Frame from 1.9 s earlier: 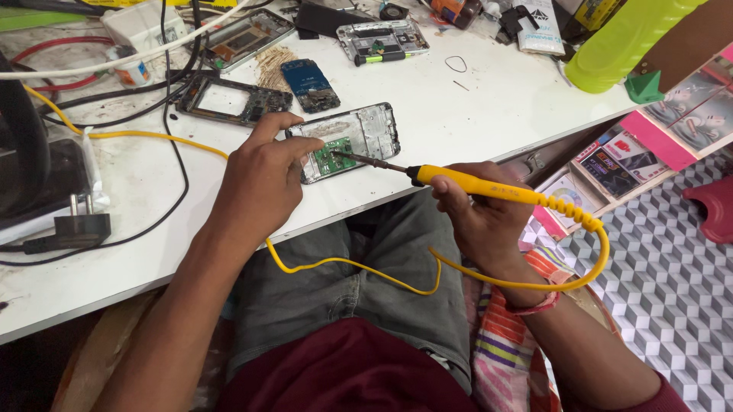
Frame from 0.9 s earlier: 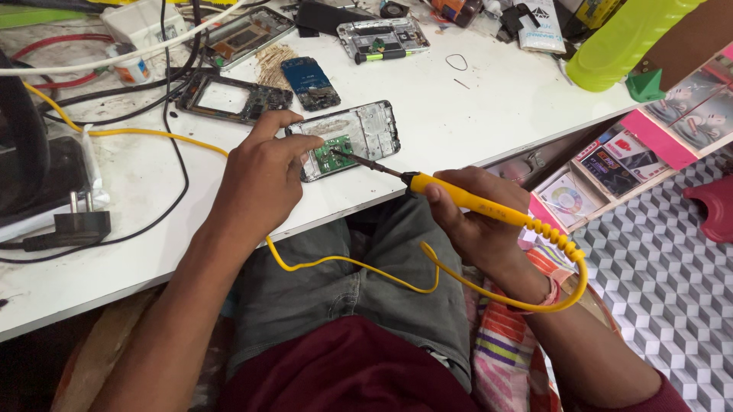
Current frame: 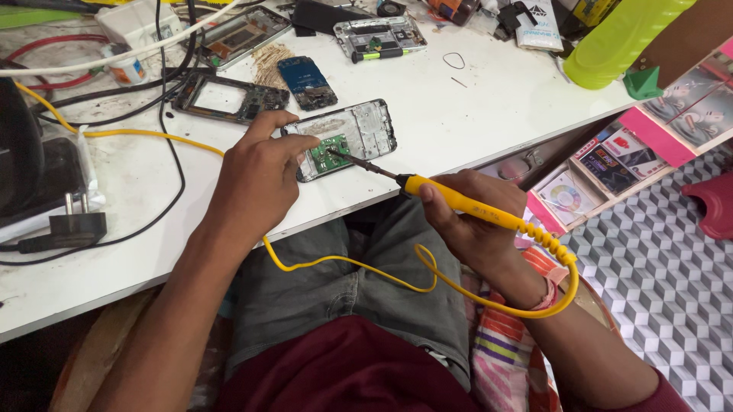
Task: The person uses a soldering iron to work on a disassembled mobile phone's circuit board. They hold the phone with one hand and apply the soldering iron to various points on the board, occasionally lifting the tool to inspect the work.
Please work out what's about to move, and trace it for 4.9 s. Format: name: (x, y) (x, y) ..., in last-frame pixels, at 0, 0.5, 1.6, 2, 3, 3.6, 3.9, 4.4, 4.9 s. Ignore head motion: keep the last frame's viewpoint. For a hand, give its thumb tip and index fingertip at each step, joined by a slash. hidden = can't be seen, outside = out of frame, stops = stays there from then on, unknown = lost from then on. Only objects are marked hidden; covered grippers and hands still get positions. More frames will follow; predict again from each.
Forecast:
yellow soldering iron: (442, 196) (443, 194) (452, 180) (449, 188) (440, 201) (441, 201) (446, 193) stops
right hand: (423, 185)/(433, 187) (425, 184)/(435, 181) (440, 169)/(442, 181) (438, 174)/(441, 192) (426, 186)/(439, 201) (428, 186)/(442, 200) (430, 179)/(437, 189) stops

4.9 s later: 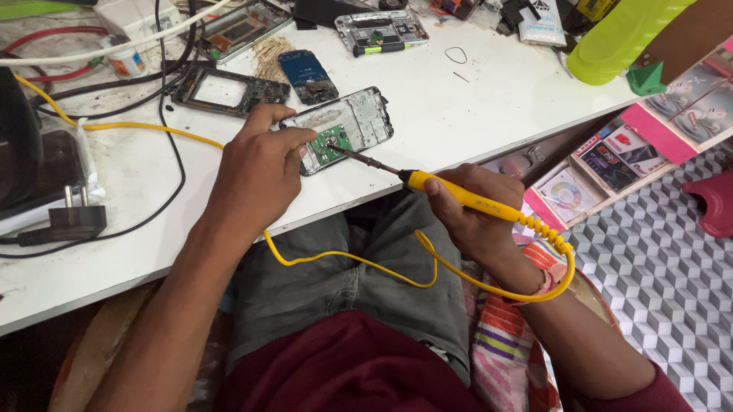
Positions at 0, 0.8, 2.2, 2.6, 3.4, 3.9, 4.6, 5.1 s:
yellow soldering iron: (446, 191) (444, 190) (453, 190) (456, 187) (454, 188) (456, 187) stops
right hand: (427, 180)/(437, 183) (427, 178)/(437, 182) (437, 175)/(444, 184) (440, 173)/(446, 180) stops

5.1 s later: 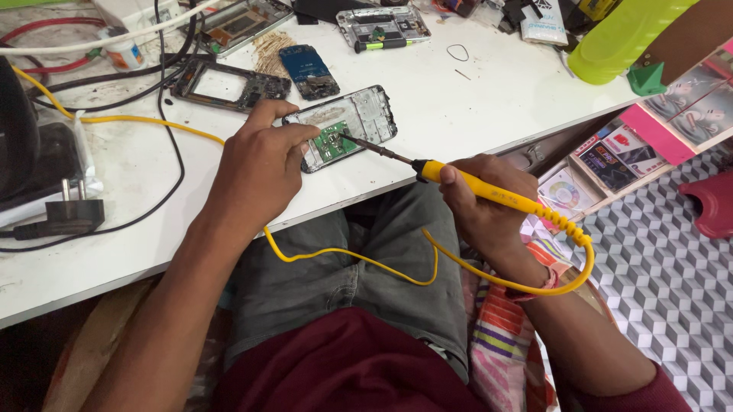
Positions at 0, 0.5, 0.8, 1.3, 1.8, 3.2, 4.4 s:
yellow soldering iron: (460, 181) (468, 185) (469, 186) (470, 172) (468, 156) (469, 153) (475, 154)
phone frame with green circuit board: (340, 128) (341, 130) (341, 129) (341, 128) (349, 130) (346, 134) (348, 145)
left hand: (298, 148)/(316, 130) (297, 149)/(315, 131) (298, 149)/(316, 130) (298, 148)/(315, 130) (304, 148)/(322, 129) (301, 155)/(321, 135) (294, 160)/(321, 145)
right hand: (443, 166)/(450, 172) (456, 167)/(461, 182) (457, 166)/(462, 182) (462, 156)/(461, 177) (463, 137)/(456, 168) (465, 133)/(459, 157) (472, 139)/(468, 163)

